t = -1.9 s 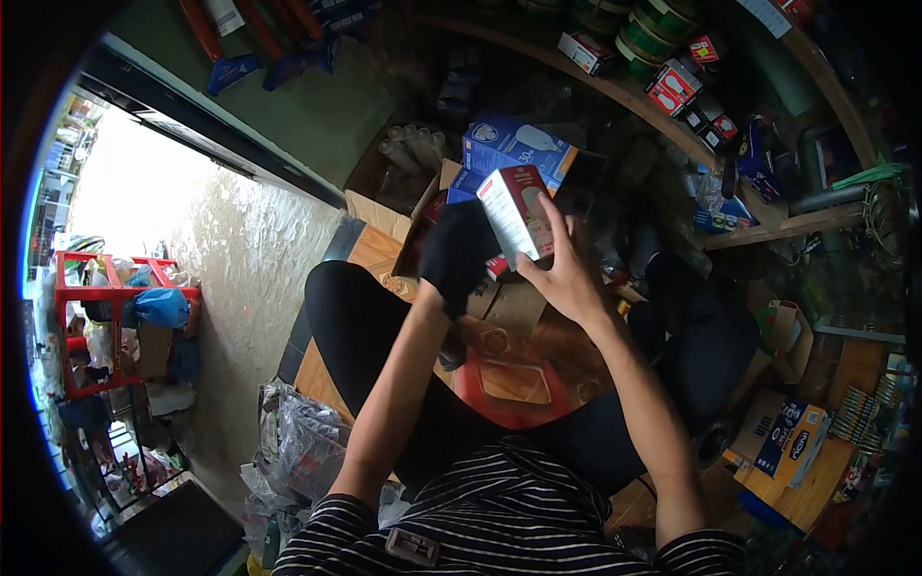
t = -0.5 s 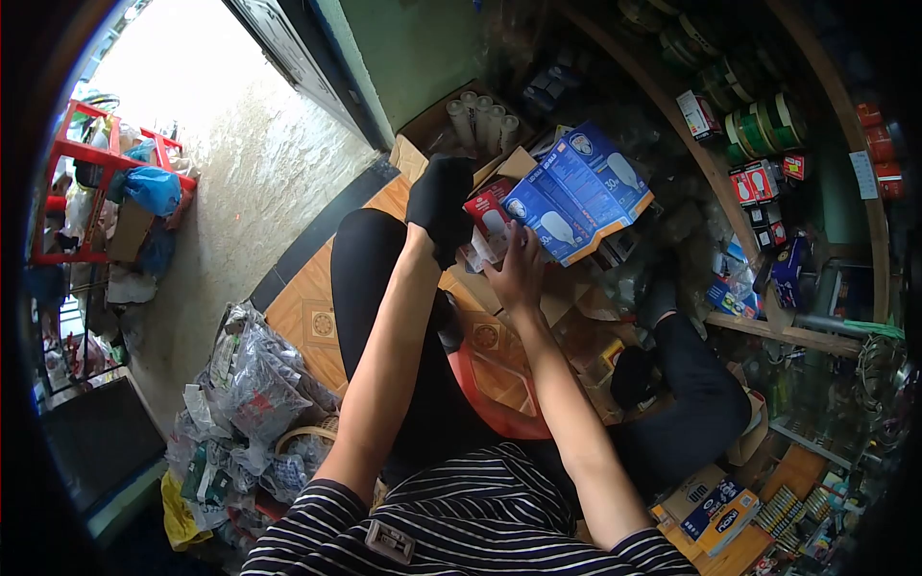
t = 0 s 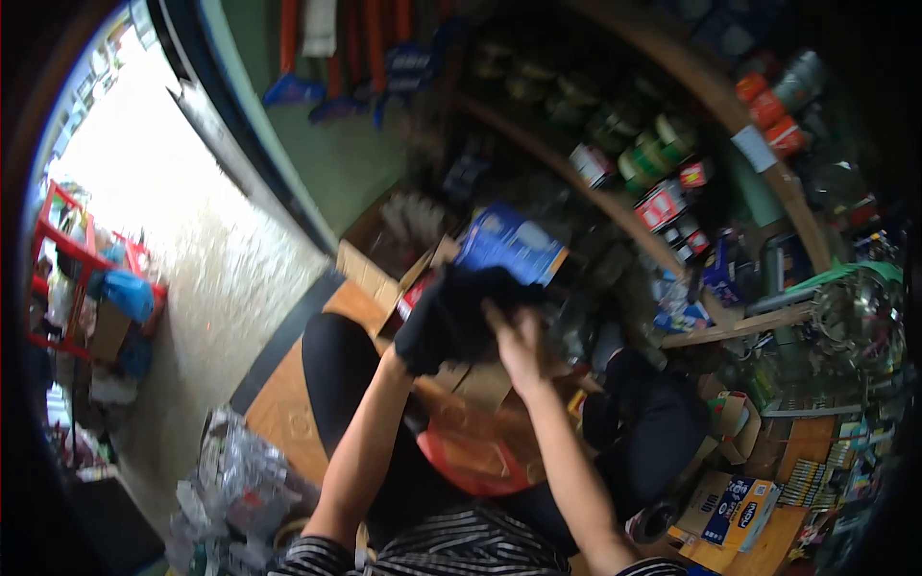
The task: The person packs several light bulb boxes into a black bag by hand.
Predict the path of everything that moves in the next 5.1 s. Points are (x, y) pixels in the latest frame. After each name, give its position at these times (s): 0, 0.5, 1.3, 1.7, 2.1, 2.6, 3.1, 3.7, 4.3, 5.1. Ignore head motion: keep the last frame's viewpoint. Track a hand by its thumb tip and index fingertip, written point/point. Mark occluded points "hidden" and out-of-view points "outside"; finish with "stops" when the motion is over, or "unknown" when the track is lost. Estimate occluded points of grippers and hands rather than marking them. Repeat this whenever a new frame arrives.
black cloth: (458, 314) (464, 314) (470, 339) (433, 295) (488, 274) (477, 265) (373, 307) hidden hidden hidden
red and white light bulb box: hidden (771, 63) (771, 63) (771, 63) (771, 63) (759, 67) (784, 59) (742, 237) (612, 323) (612, 329)
left hand: (492, 322)/(511, 284) (465, 309)/(463, 282) (497, 321)/(493, 293) (475, 276)/(477, 282) (535, 279)/(533, 283) (518, 255)/(521, 265) (400, 277)/(397, 273) (323, 344)/(322, 337) (242, 485)/(240, 473) (335, 548)/(337, 537)
right hand: (490, 300)/(488, 311) (535, 323)/(524, 320) (527, 330)/(515, 318) (770, 174)/(767, 162) (790, 77)/(793, 69) (770, 74)/(770, 54) (776, 69)/(797, 50) (767, 240)/(778, 213) (644, 322)/(661, 272) (685, 294)/(656, 263)

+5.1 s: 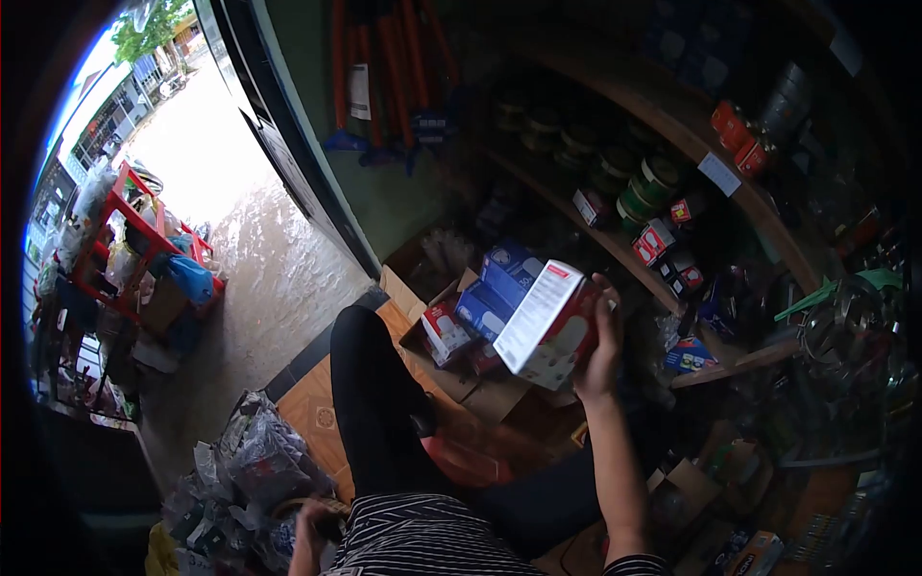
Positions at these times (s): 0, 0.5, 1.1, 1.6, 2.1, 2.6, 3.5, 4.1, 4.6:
black cloth: hidden (442, 245) (502, 349) (453, 333) (482, 337) (483, 337) (457, 331) (447, 366) (466, 363)
red and white light bulb box: (549, 325) (501, 393) (534, 391) (527, 375) (553, 359) (549, 360) (467, 358) (478, 330) (512, 304)
left hand: (320, 504)/(325, 497) (435, 324)/(448, 305) (495, 335)/(499, 336) (435, 296)/(460, 295) (457, 300)/(485, 312) (491, 339)/(496, 332) (460, 328)/(485, 327) (457, 325)/(482, 313) (493, 355)/(494, 334)
right hand: (608, 297)/(594, 276) (496, 351)/(491, 310) (505, 373)/(524, 336) (523, 376)/(520, 327) (556, 352)/(560, 310) (548, 323)/(552, 308) (463, 364)/(489, 307) (472, 362)/(504, 301) (485, 341)/(510, 308)

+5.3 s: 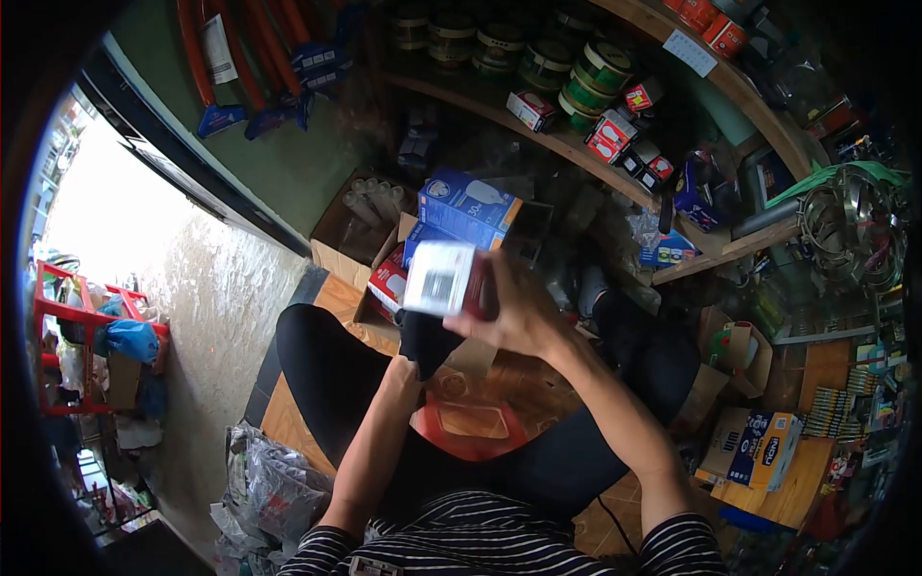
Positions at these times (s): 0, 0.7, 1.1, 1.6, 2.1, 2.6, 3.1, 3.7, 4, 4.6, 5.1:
black cloth: (426, 340) (454, 314) (479, 282) (477, 296) (485, 287) (595, 251) (465, 312) (446, 295) (467, 362) (447, 281) (451, 299)
red and white light bulb box: (449, 282) (447, 259) (446, 247) (417, 257) (441, 271) (468, 288) (433, 322) (441, 344) (434, 370) (435, 336) (431, 323)
left hand: (468, 310)/(456, 274) (469, 360)/(477, 341) (454, 286)/(452, 229) (432, 281)/(457, 269) (442, 308)/(441, 275) (485, 324)/(458, 270) (455, 324)/(448, 282) (432, 298)/(438, 273) (432, 302)/(449, 296) (409, 283)/(443, 270) (405, 276)/(438, 263)
right hand: (457, 320)/(482, 253) (476, 312)/(475, 290) (487, 303)/(479, 274) (519, 294)/(523, 294) (511, 311)/(509, 281) (576, 236)/(573, 206) (476, 307)/(464, 253) (461, 309)/(450, 266) (453, 344)/(450, 278) (438, 339)/(443, 268) (438, 338)/(441, 279)

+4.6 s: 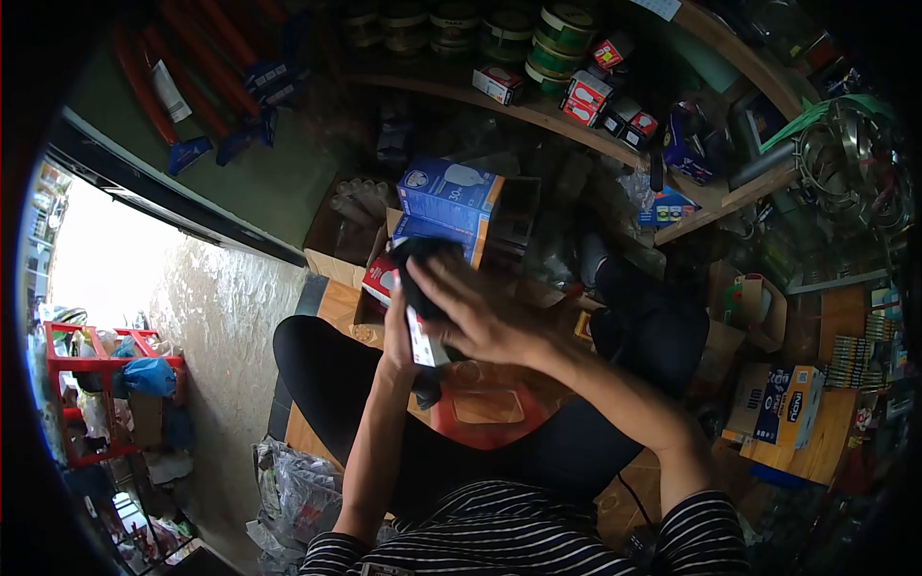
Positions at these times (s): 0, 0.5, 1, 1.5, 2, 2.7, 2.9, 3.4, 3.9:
black cloth: (424, 274) (432, 291) (466, 319) (443, 243) (423, 264) (415, 274) (483, 323) (545, 257) (422, 356)
red and white light bulb box: (422, 331) (413, 318) (426, 295) (448, 304) (433, 310) (390, 300) (388, 291) (407, 265) (409, 269)
left hand: (393, 280)/(426, 261) (387, 274)/(421, 255) (412, 284)/(436, 263) (420, 291)/(444, 271) (390, 272)/(431, 257) (367, 275)/(390, 264) (368, 276)/(383, 268) (385, 284)/(378, 282) (429, 362)/(432, 338)
right hand: (423, 335)/(418, 261) (422, 333)/(420, 272) (465, 277)/(447, 243) (445, 302)/(445, 234) (438, 305)/(437, 254) (445, 324)/(444, 310) (480, 274)/(470, 262) (546, 218)/(541, 198) (423, 376)/(417, 353)

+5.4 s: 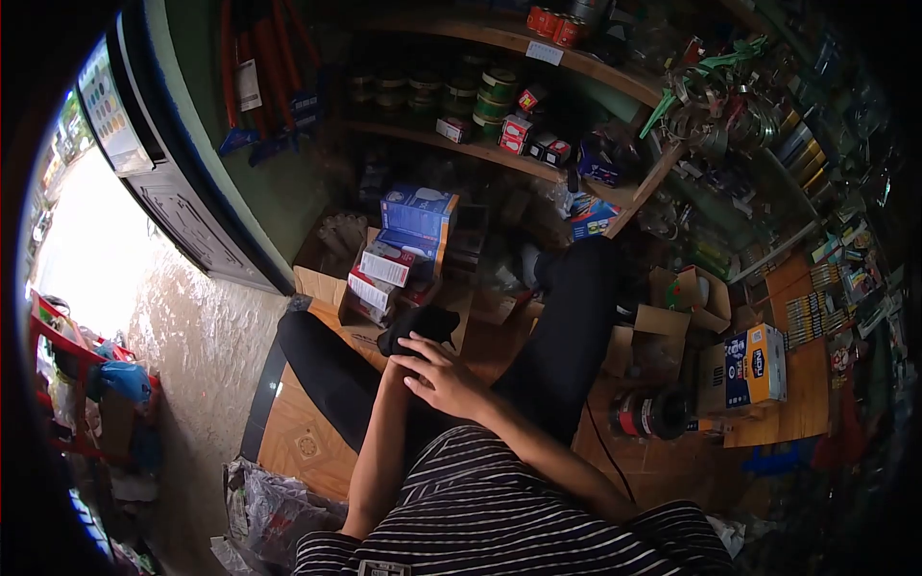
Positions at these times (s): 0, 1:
black cloth: (418, 330) (389, 344)
left hand: (434, 330)/(440, 314) (415, 332)/(413, 326)
right hand: (408, 380)/(395, 357) (443, 377)/(437, 371)

